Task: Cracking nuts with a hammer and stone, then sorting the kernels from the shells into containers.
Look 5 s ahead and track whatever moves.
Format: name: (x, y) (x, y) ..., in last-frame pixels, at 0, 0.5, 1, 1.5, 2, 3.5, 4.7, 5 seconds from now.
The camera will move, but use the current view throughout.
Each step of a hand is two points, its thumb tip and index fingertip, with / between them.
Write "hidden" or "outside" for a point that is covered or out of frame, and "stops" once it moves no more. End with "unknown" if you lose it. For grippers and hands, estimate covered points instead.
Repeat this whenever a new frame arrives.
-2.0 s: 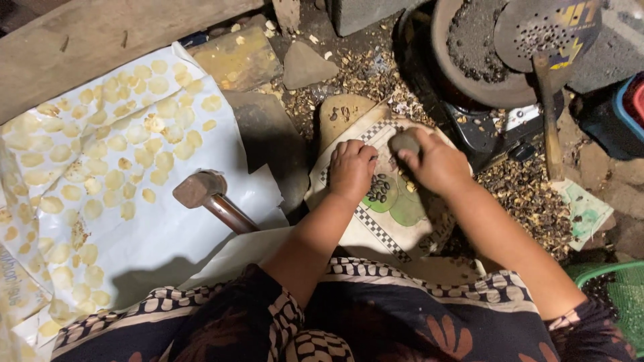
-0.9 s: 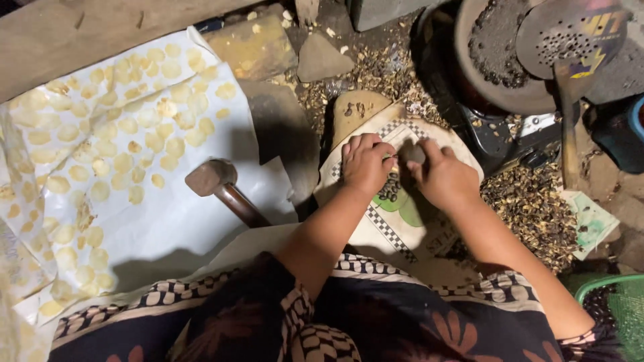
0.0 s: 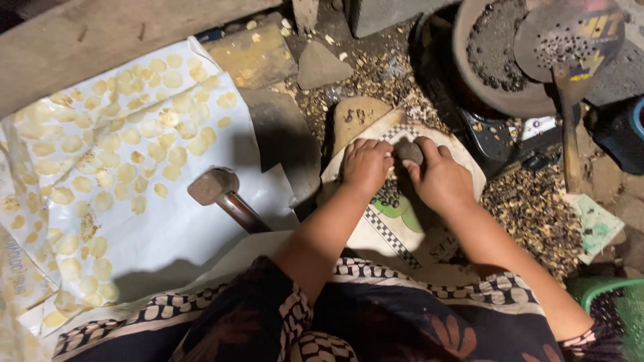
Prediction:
round grey stone: (409, 153) (406, 143) (395, 155) (407, 150) (408, 165) (404, 140) stops
left hand: (390, 161)/(389, 152) (385, 174)/(385, 165) (384, 164)/(379, 148) (388, 166)/(383, 152) (372, 172)/(381, 156) (377, 180)/(382, 176) (372, 180)/(373, 175) (365, 175)/(367, 177)
right hand: (405, 167)/(417, 145) (401, 153)/(412, 137) (395, 166)/(404, 141) (401, 154)/(417, 136) (401, 164)/(407, 145) (507, 269)/(507, 268) (451, 240)/(457, 237) (475, 231)/(473, 227)

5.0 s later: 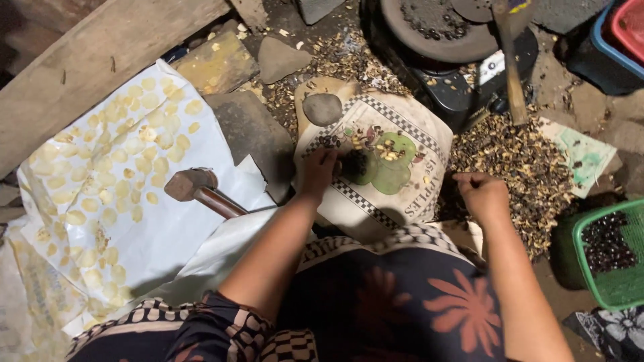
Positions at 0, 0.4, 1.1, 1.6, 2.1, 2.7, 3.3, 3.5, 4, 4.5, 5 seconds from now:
left hand: (337, 152)/(341, 154) (347, 146)/(347, 149) (349, 144)/(356, 153) (366, 148)/(370, 147) (367, 152)/(362, 148) (365, 155)/(369, 154) (335, 128)/(345, 132) (342, 136)/(351, 135) (334, 133)/(340, 140) (333, 130)/(347, 137) (341, 128)/(352, 132)
right hand: (462, 184)/(460, 180) (417, 186)/(426, 180) (406, 172)/(404, 163) (412, 157)/(408, 147) (409, 158)/(417, 159) (411, 160)/(408, 156) (406, 160)/(406, 159) (406, 153)/(406, 148) (406, 155)/(399, 139) (379, 152)/(380, 152) (392, 136)/(388, 148)

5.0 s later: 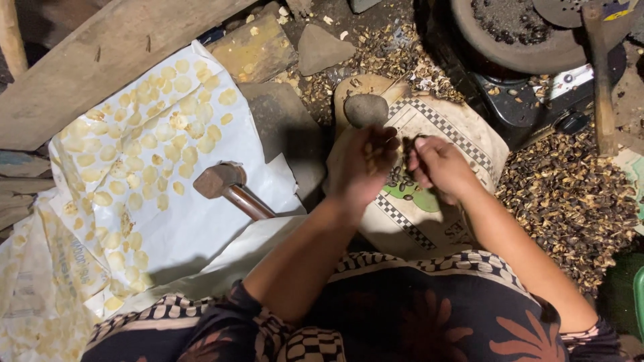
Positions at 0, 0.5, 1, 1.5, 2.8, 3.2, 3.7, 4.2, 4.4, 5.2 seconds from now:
hammer with brown handle: (228, 187) (228, 187) (228, 187) (232, 220) (197, 177) (216, 194) (189, 187) (205, 200) (186, 179) (194, 209)
handful of pale yellow kernels: (373, 156) (338, 137) (289, 111) hidden (183, 201) hidden hidden hidden hidden hidden
left hand: (369, 132)/(381, 138) (413, 148)/(429, 146) (275, 94)/(293, 99) (194, 211)/(190, 205) (215, 190)/(205, 174) (181, 211)/(167, 202) (206, 199)/(201, 196) (182, 214)/(170, 205) (182, 209)/(173, 203) (178, 222)/(170, 215)
right hand: (420, 144)/(414, 156) (447, 143)/(434, 151) (360, 163)/(369, 162) (258, 221)/(275, 208) (220, 180)/(239, 173) (236, 190)/(244, 167) (209, 188)/(226, 169) (229, 200)/(233, 174) (213, 190)/(231, 177) (220, 209)/(230, 189)

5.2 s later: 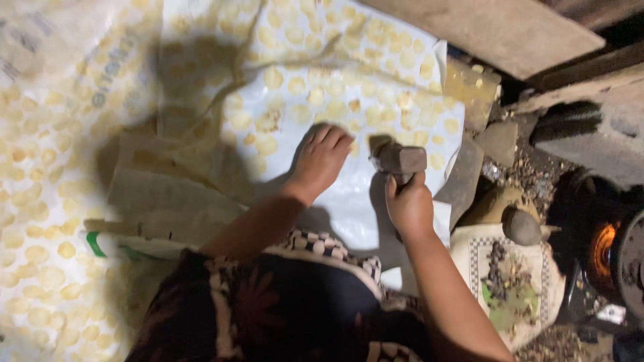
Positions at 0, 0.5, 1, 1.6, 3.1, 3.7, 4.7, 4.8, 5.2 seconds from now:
hammer with brown handle: (401, 165) (402, 159) (387, 166) (389, 159) (350, 168) (349, 162) (408, 102) (340, 126) (339, 125)
left hand: (350, 152)/(351, 140) (349, 153)/(344, 146) (341, 152)/(344, 143) (321, 162)/(323, 149) (298, 169)/(303, 159) (292, 175)/(308, 154) (304, 142)/(313, 127) (295, 150)/(302, 132) (279, 158)/(280, 138)
right hand: (391, 178)/(412, 172) (395, 171)/(414, 163) (381, 182)/(406, 166) (386, 175)/(403, 165) (348, 185)/(368, 171) (348, 179)/(363, 168) (381, 135)/(384, 127) (337, 139)/(349, 118) (332, 151)/(355, 145)

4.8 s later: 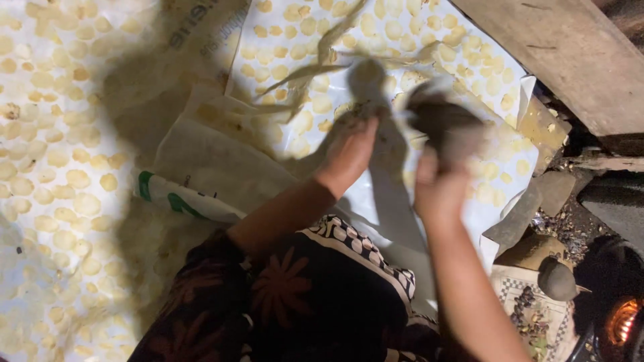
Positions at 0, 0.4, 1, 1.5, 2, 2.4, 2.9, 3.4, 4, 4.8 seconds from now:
round grey stone: (556, 280) (556, 280) (556, 280) (556, 280) (556, 280) (571, 271) (565, 304) (557, 341) (564, 321) (520, 326)
hammer with brown handle: (446, 131) (427, 128) (439, 169) (489, 168) stops
left hand: (361, 138)/(373, 123) (349, 142)/(358, 123) (343, 121)/(355, 114) (356, 85)/(361, 90) (565, 306)/(561, 302) (562, 299)/(572, 300) (539, 338)/(553, 326) (526, 324)/(536, 316) (526, 323)/(532, 320) (526, 311)/(537, 305)
right hand: (432, 143)/(455, 125) (408, 151)/(430, 152) (411, 182)/(434, 175) (570, 339)/(565, 334) (543, 331)/(539, 320) (574, 300)/(589, 286) (578, 313)/(573, 301) (563, 341)/(579, 341) (573, 321)/(586, 320) (522, 337)/(536, 331)

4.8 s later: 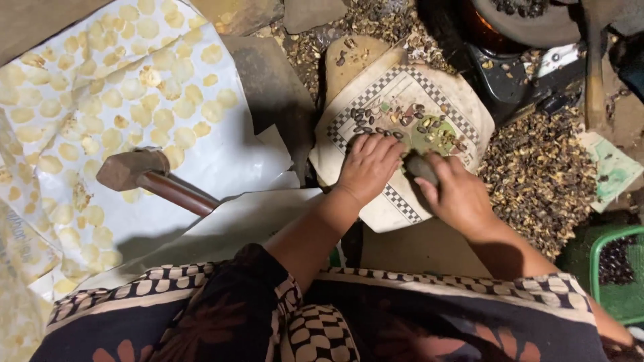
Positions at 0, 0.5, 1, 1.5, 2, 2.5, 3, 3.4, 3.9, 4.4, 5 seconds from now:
round grey stone: (422, 168) (436, 162) (426, 152) (418, 156) (435, 150) (434, 129) (430, 143) (433, 110) (416, 132) (425, 109) (406, 117)
left hand: (397, 161)/(401, 145) (401, 165)/(399, 152) (399, 158)/(398, 150) (400, 174)/(388, 124) (401, 153)/(393, 125) (410, 131)/(407, 125) (397, 141)/(401, 124) (404, 159)/(403, 142) (393, 124)/(396, 117) (398, 160)/(403, 151) (383, 127)/(390, 95)
right hand: (420, 184)/(431, 160) (427, 176)/(444, 159) (422, 158)/(440, 139) (411, 170)/(417, 140) (425, 160)/(442, 141) (432, 142)/(451, 118) (427, 146)/(447, 123) (429, 124)/(445, 96) (415, 138)/(425, 114) (425, 115)/(439, 86) (410, 126)/(425, 95)

